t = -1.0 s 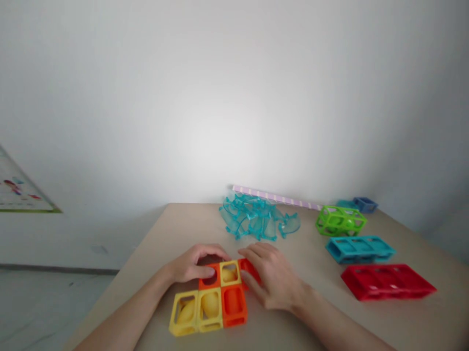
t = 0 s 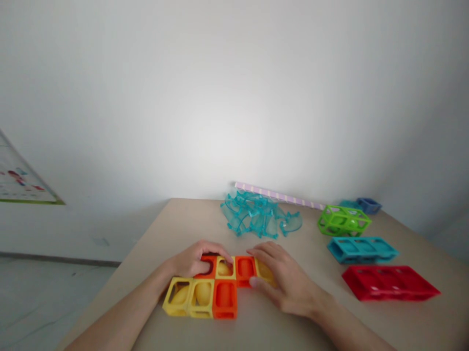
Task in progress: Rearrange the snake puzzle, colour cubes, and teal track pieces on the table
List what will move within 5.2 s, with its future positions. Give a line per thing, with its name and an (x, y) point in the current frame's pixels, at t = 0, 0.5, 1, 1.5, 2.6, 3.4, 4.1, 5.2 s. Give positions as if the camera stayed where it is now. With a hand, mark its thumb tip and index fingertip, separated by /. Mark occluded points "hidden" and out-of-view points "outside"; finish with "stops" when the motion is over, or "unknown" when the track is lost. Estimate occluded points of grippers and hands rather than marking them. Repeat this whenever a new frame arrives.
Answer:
orange cube: (245, 270) (248, 275) (249, 275) (249, 276) (241, 268) (213, 241) (215, 255) (220, 247)
orange cube: (207, 267) (209, 272) (210, 274) (209, 272) (211, 282) (211, 279) (211, 279) (218, 260)
orange cube: (225, 298) (226, 306) (227, 306) (227, 307) (235, 313) (235, 313) (232, 310) (235, 282)
yellow cube: (178, 296) (178, 301) (178, 303) (178, 299) (181, 317) (181, 317) (182, 307) (194, 277)
yellow cube: (202, 297) (202, 303) (202, 304) (202, 302) (208, 316) (208, 316) (206, 308) (214, 279)
yellow cube: (226, 268) (227, 274) (228, 274) (229, 273) (231, 281) (231, 281) (232, 276) (236, 256)
yellow cube: (265, 272) (267, 275) (265, 280) (264, 283) (259, 279) (254, 274) (251, 289) (251, 272)
left hand: (208, 270)/(231, 266) (208, 274)/(235, 270) (208, 274)/(235, 268) (208, 274)/(234, 265) (235, 286)/(247, 254) (206, 250)/(212, 244) (211, 269)/(215, 254) (218, 263)/(223, 238)
right hand: (255, 280)/(250, 258) (252, 287)/(249, 270) (256, 288)/(249, 276) (249, 287)/(246, 274) (247, 278)/(236, 247) (248, 278)/(240, 248) (241, 343)/(231, 277) (240, 295)/(240, 271)

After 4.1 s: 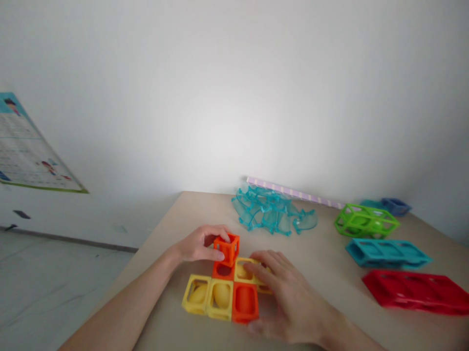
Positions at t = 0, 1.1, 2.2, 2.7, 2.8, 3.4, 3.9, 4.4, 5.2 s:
orange cube: (227, 248) (232, 240) (235, 243) (229, 233) (229, 233) (223, 222) (222, 211) (238, 225) (232, 227)
orange cube: (224, 270) (231, 253) (233, 256) (229, 248) (229, 246) (223, 236) (234, 228) (249, 247) (248, 246)
orange cube: (245, 302) (248, 276) (248, 277) (249, 276) (249, 276) (249, 274) (248, 270) (246, 278) (267, 269)
yellow cube: (197, 294) (208, 268) (208, 269) stops
yellow cube: (220, 298) (228, 271) stops
yellow cube: (245, 270) (250, 251) (252, 253) (252, 250) (252, 250) (252, 250) (249, 264) stops
yellow cube: (265, 284) (265, 267) (266, 268) (266, 265) (267, 265) (265, 264) (268, 247) stops
left hand: (225, 261)/(228, 247) (231, 256)/(235, 231) (232, 255)/(243, 233) (227, 244)/(235, 222) (228, 244)/(235, 221) (222, 236)/(228, 213) (231, 227)/(225, 202) (244, 237)/(241, 214) (236, 243)/(238, 228)
right hand: (254, 335)/(243, 270) (253, 289)/(253, 266) (253, 287)/(254, 265) (255, 285)/(256, 262) (255, 285)/(255, 261) (254, 283)/(253, 260) (248, 277)/(247, 276) (248, 275)/(249, 282) (277, 265)/(280, 271)

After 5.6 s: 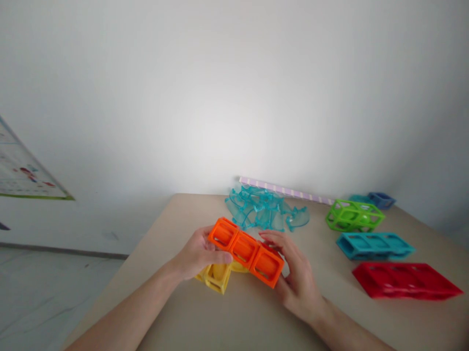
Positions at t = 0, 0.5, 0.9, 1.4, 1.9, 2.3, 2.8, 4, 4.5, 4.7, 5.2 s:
orange cube: (224, 235) (228, 236) (231, 240) (225, 249) (225, 247) (222, 242) (352, 340) (415, 324) stops
orange cube: (245, 250) (247, 248) (248, 251) (241, 256) (239, 257) (239, 254) outside (462, 337) stops
orange cube: (267, 266) (268, 260) (272, 259) (263, 273) (260, 276) (259, 273) outside outside stops
left hand: (232, 260)/(237, 242) (228, 244)/(241, 235) (225, 239)/(238, 247) (225, 232)/(230, 256) (226, 230)/(238, 247) (235, 251)/(237, 245) (226, 242)/(232, 258) (229, 247)/(232, 262) stops
right hand: (271, 265)/(264, 242) (259, 272)/(264, 238) (259, 264)/(261, 243) (262, 275)/(260, 250) (258, 281)/(255, 253) (257, 275)/(253, 249) (406, 350)/(381, 308) (370, 260)/(361, 235) (415, 283)/(416, 248) (402, 296)/(408, 258) (369, 225)/(375, 206)

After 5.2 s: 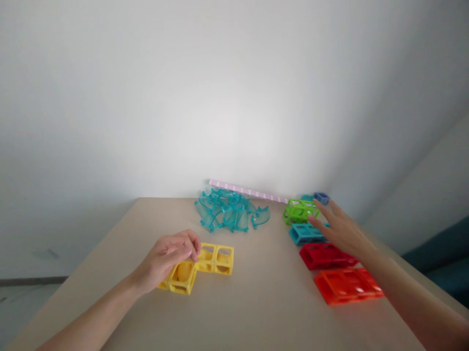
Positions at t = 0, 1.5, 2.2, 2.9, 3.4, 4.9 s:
yellow cube: (166, 282) (159, 266) (169, 264) (177, 241) (193, 230) (198, 240)
yellow cube: (183, 277) (180, 261) (189, 261) (188, 247) (189, 246) (192, 259)
yellow cube: (207, 257) (211, 261) (209, 259) (202, 255) (183, 267) (183, 284)
yellow cube: (225, 259) (228, 260) (225, 258) (217, 265) (205, 269) (208, 303)
left hand: (191, 250)/(195, 263) (183, 253)/(183, 256) (187, 274)/(196, 254) (195, 248)/(194, 242) (180, 256)/(191, 249) (193, 269)/(191, 265)
right hand: (311, 219)/(316, 203) (222, 268)/(213, 251) (217, 275)/(212, 259) (216, 281)/(211, 244) (221, 273)/(212, 246) (215, 272)/(230, 283)

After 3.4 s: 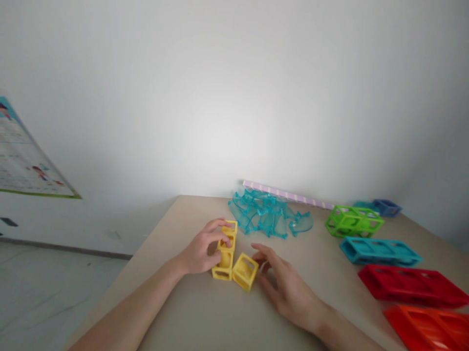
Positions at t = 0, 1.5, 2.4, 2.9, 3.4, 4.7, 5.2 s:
yellow cube: (230, 230) (237, 242) (243, 245) (241, 246) (248, 253) (261, 277) (254, 272)
yellow cube: (227, 246) (231, 260) (234, 262) (234, 264) (238, 269) (233, 267) (234, 267)
yellow cube: (223, 266) (225, 284) (223, 283) (224, 287) (224, 292) stops
yellow cube: (245, 272) (250, 309) (243, 294) (245, 299) (245, 307) stops
left hand: (218, 254)/(229, 249) (233, 270)/(230, 266) (234, 274)/(230, 267) (236, 277)/(229, 271) (235, 288)/(230, 276) (233, 286)/(226, 272) (237, 287)/(234, 269)
right hand: (261, 280)/(251, 249) (255, 278)/(273, 293) (247, 309)/(252, 297) (253, 324)/(246, 313) (261, 271)/(248, 262) (281, 275)/(270, 288) (276, 281)/(253, 274)

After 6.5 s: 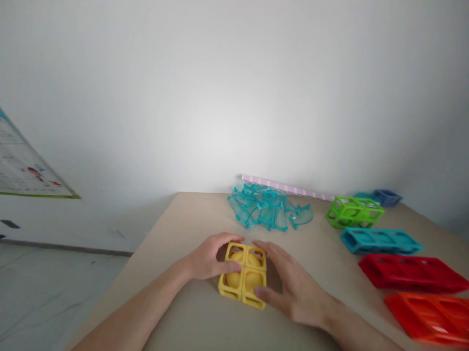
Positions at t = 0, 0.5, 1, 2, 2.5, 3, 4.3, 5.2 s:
yellow cube: (256, 258) (257, 244) (258, 255) (459, 197) (441, 218) (433, 216) stops
yellow cube: (236, 255) (236, 245) (235, 250) (402, 186) (411, 214) (402, 213) (402, 213) hidden
yellow cube: (232, 283) (237, 269) (237, 270) (386, 205) (401, 226) (396, 225) (396, 225) hidden
yellow cube: (254, 289) (259, 268) (255, 273) (425, 213) (427, 232) (419, 228) (419, 228) hidden
pile of translucent teal track pieces: (267, 208) (267, 208) (267, 208) (267, 208) (267, 208) (267, 208) (256, 208) (245, 207)
pink and white snake puzzle: (287, 188) (287, 188) (287, 188) (287, 188) (287, 188) (287, 188) (281, 191) (275, 193)
left hand: (241, 269)/(244, 240) (243, 266)/(236, 248) (246, 271)/(229, 255) (248, 275)/(251, 237) (247, 267)/(251, 236) (246, 267)/(251, 239) (235, 239)/(238, 227) (228, 230)/(226, 221)
right hand: (260, 284)/(255, 245) (261, 264)/(259, 237) (258, 272)/(256, 254) (425, 206)/(424, 185) (440, 200)/(433, 204) unknown

